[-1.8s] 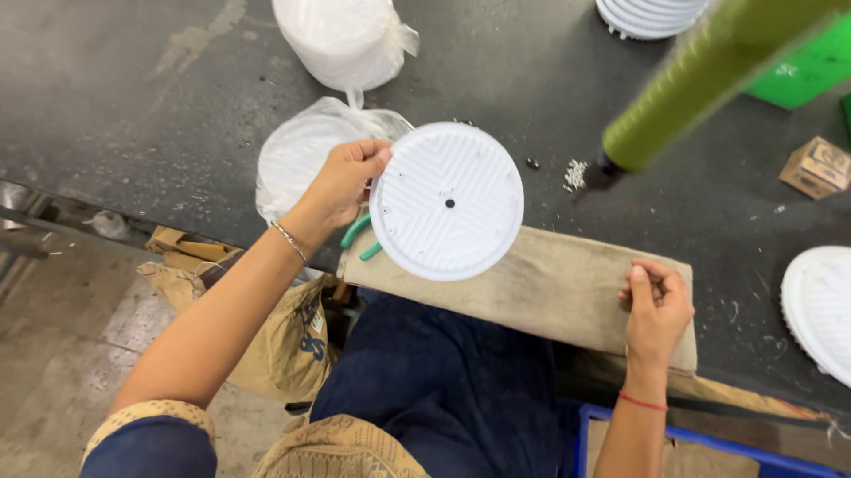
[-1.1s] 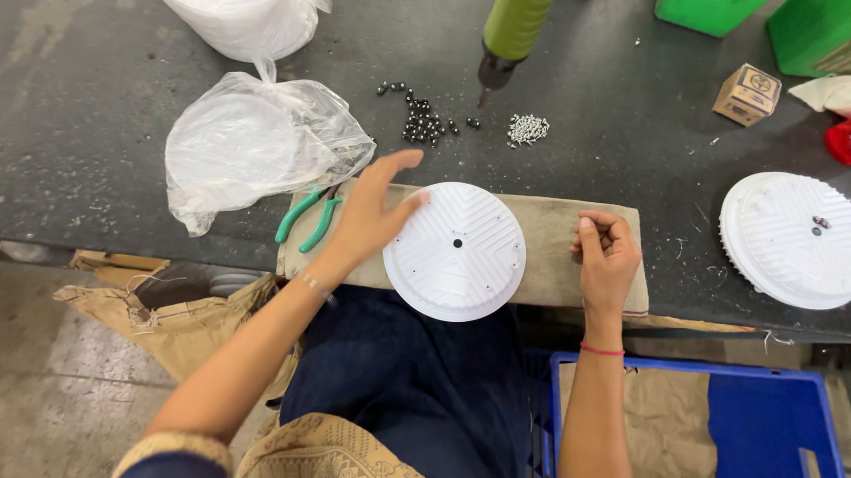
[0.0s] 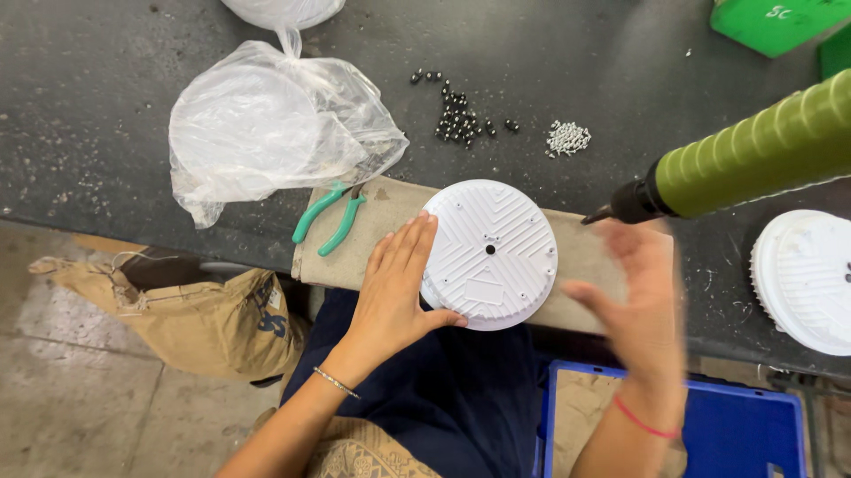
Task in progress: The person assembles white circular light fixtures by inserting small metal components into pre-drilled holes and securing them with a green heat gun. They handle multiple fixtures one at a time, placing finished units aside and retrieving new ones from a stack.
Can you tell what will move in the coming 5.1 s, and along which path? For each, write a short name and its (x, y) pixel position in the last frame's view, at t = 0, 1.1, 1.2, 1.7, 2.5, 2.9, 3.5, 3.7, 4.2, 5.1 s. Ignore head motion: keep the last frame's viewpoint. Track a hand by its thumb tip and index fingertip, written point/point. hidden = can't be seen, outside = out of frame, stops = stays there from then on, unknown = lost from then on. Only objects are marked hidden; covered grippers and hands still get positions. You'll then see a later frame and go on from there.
green electric screwdriver: (758, 153) (643, 158) (636, 164) (666, 154) (635, 171) (709, 191) (814, 385) (810, 373) (797, 372) (787, 373)
left hand: (462, 328)/(429, 218) (457, 328)/(424, 217) (458, 327)/(423, 217) (458, 330)/(425, 222) (460, 328)/(428, 221) (463, 333)/(429, 224) (440, 99)/(435, 97) (450, 104)/(440, 99) (492, 177)/(498, 170) (474, 250)/(499, 241)
right hand: (556, 280)/(611, 208) (555, 143)/(567, 154) (549, 145)/(562, 158) (585, 146)/(594, 165) (568, 156)/(578, 174) (634, 184)/(651, 193) (742, 350)/(754, 373) (735, 341)/(750, 359) (728, 337)/(747, 351) (715, 337)/(731, 352)

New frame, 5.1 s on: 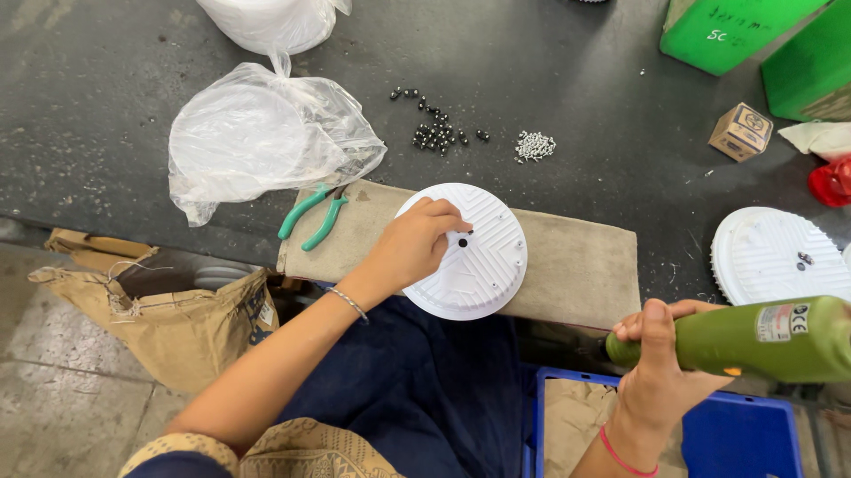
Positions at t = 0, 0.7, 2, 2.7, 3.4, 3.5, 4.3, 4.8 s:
green electric screwdriver: (731, 340) (643, 210) (605, 168) (628, 161) (607, 168) (606, 167) (628, 164) (598, 162)
left hand: (444, 238)/(466, 230) (429, 255)/(462, 228) (434, 251)/(455, 225) (430, 250)/(454, 222) (421, 243)/(430, 188) (422, 243)/(429, 186) (413, 251)/(400, 200) (423, 275)/(401, 219)
right hand: (655, 301)/(670, 314) (565, 186)/(580, 191) (520, 137)/(529, 151) (535, 140)/(544, 154) (519, 142)/(526, 155) (519, 141)/(526, 156) (550, 148)/(560, 158) (525, 147)/(536, 158)

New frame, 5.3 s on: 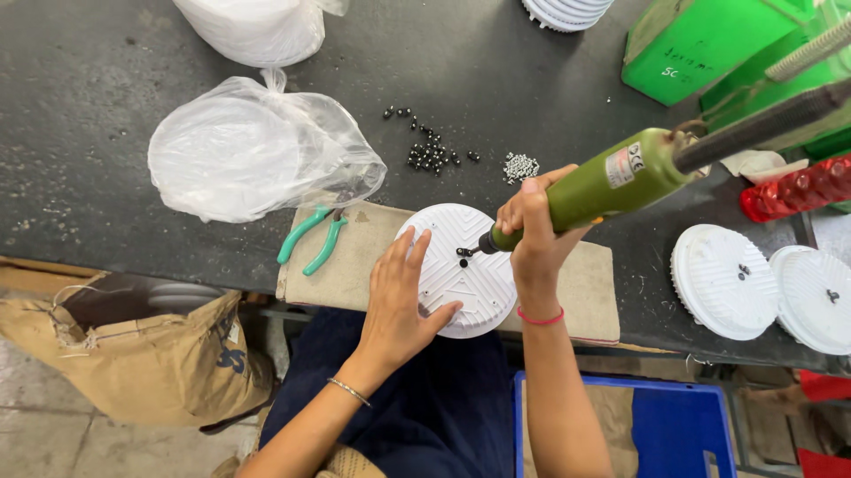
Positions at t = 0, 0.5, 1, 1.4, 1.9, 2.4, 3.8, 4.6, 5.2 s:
white ribbed circular fixture housing: (456, 271) (457, 273) (443, 288) (463, 308) (472, 271) (474, 257) (479, 264) stops
green electric screwdriver: (588, 190) (663, 168) (638, 122) stops
small black cable clamp: (463, 251) (463, 251) (450, 267) hidden hidden hidden hidden hidden hidden
translucent white diffuser disc: (223, 159) (223, 159) (223, 159) (223, 159) (223, 159) (223, 159) (229, 151) (406, 195) (331, 244)
clear plastic bag: (263, 151) (263, 151) (263, 151) (263, 151) (263, 151) (263, 151) (255, 155) (262, 161) (169, 192)
left hand: (456, 306)/(422, 230) (416, 331)/(401, 309) (402, 330)/(407, 316) (378, 377)/(401, 361) (402, 298)/(425, 295) (375, 247)/(399, 224) (222, 231)/(161, 198) (247, 199)/(207, 143) (111, 188)/(83, 163)
right hand: (531, 183)/(539, 190) (637, 217)/(576, 198) (548, 239)/(526, 240) (563, 246)/(520, 252) (525, 263)/(527, 247) (556, 246)/(545, 239) (237, 216)/(237, 211) (481, 237)/(465, 229) (352, 312)/(348, 305)

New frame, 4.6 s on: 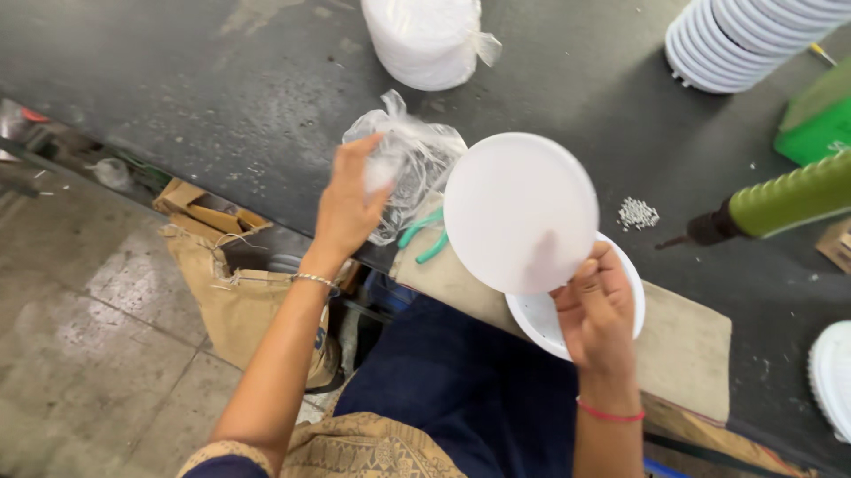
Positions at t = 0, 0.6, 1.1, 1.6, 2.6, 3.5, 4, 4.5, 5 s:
translucent white diffuser disc: (520, 212) (443, 242) (450, 234) (450, 234) (450, 234) (453, 233) (450, 232) (492, 254) (592, 322)
clear plastic bag: (402, 162) (333, 174) (495, 338) (577, 355) hidden hidden hidden hidden hidden
left hand: (385, 190)/(371, 138) (299, 159)/(288, 138) (472, 315)/(487, 305) (542, 398)/(549, 356) (450, 409)/(462, 383) (450, 309)/(457, 283) (420, 287)/(433, 276) (444, 323)/(453, 317) (472, 320)/(486, 298)
right hand: (589, 262)/(574, 252) (449, 304)/(448, 296) (490, 356)/(515, 293) (547, 394)/(571, 350) (704, 362)/(707, 361) (647, 422)/(655, 414) (564, 421)/(550, 405) (568, 345)/(576, 305) (647, 365)/(653, 337)

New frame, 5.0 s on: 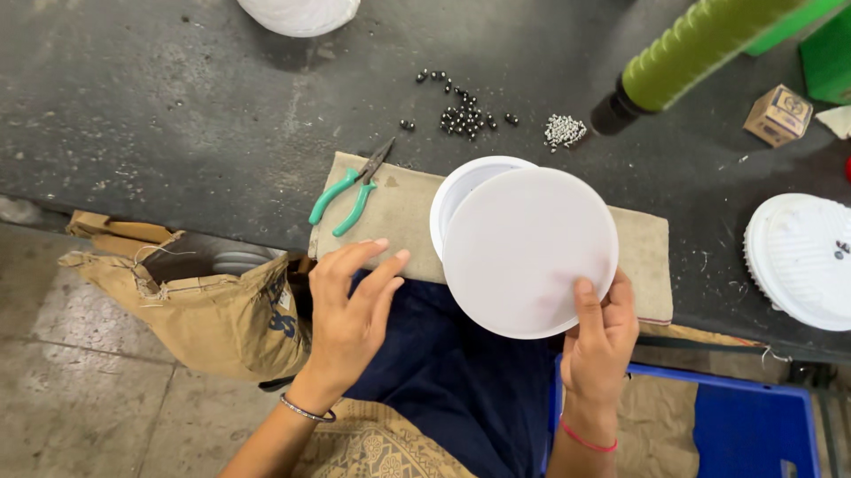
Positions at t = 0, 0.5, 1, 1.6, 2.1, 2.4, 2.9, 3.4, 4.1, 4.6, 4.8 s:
translucent white diffuser disc: (531, 252) (499, 271) (480, 283) (438, 366) (457, 279) (460, 273) (480, 264) (465, 267) (482, 263) (507, 234) (506, 231)
left hand: (400, 281)/(402, 256) (386, 275)/(388, 248) (383, 273)/(383, 245) (415, 295)/(432, 271) (385, 262)/(383, 241) (384, 252)/(382, 226) (384, 265)/(388, 240) (371, 257)/(376, 238) (400, 262)/(397, 227) (447, 242)/(445, 206) (452, 238)/(445, 200)
right hand: (586, 283)/(590, 254) (560, 286)/(556, 259) (541, 289)/(531, 261) (453, 328)/(411, 313) (545, 301)/(529, 274) (533, 298)/(521, 277) (546, 285)/(544, 260) (538, 279)/(537, 260) (555, 300)/(567, 273) (578, 253)/(578, 239) (572, 249)/(573, 235)

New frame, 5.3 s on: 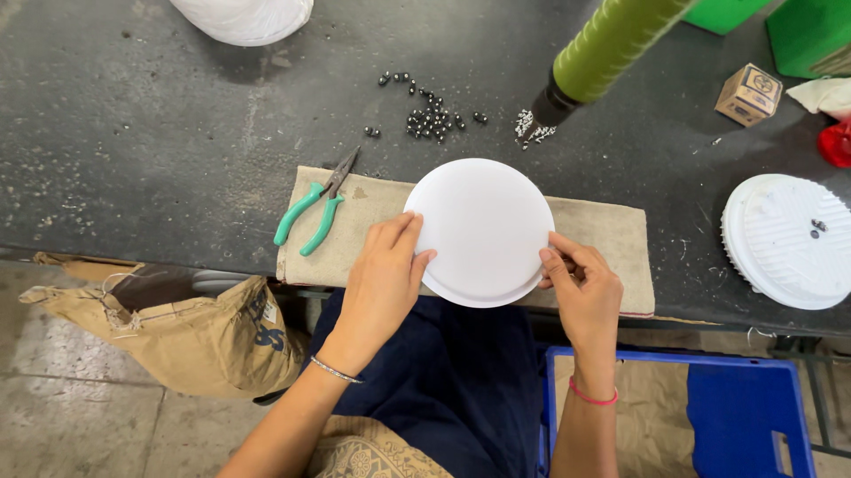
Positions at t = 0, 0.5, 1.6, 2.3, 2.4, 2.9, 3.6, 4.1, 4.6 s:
white ribbed circular fixture housing: (477, 234) (477, 234) (478, 233) (476, 233) (477, 234) (450, 274) (459, 285) (448, 307) (439, 314)
translucent white diffuser disc: (479, 228) (475, 232) (481, 231) (476, 230) (477, 231) (451, 270) (462, 300) hidden hidden
left hand: (431, 255)/(418, 215) (421, 239)/(421, 207) (408, 228)/(410, 200) (397, 214)/(404, 199) (407, 221)/(402, 201) (420, 254)/(389, 236) (433, 314)/(440, 262) (432, 334)/(450, 315) (430, 345)/(442, 326)
right hand: (544, 250)/(549, 234) (499, 246)/(532, 197) (435, 232)/(464, 167) (466, 375)/(453, 338) (537, 310)/(543, 275) (543, 320)/(542, 282) (493, 289)/(508, 256) (478, 318)/(483, 290) (475, 323)/(477, 298)

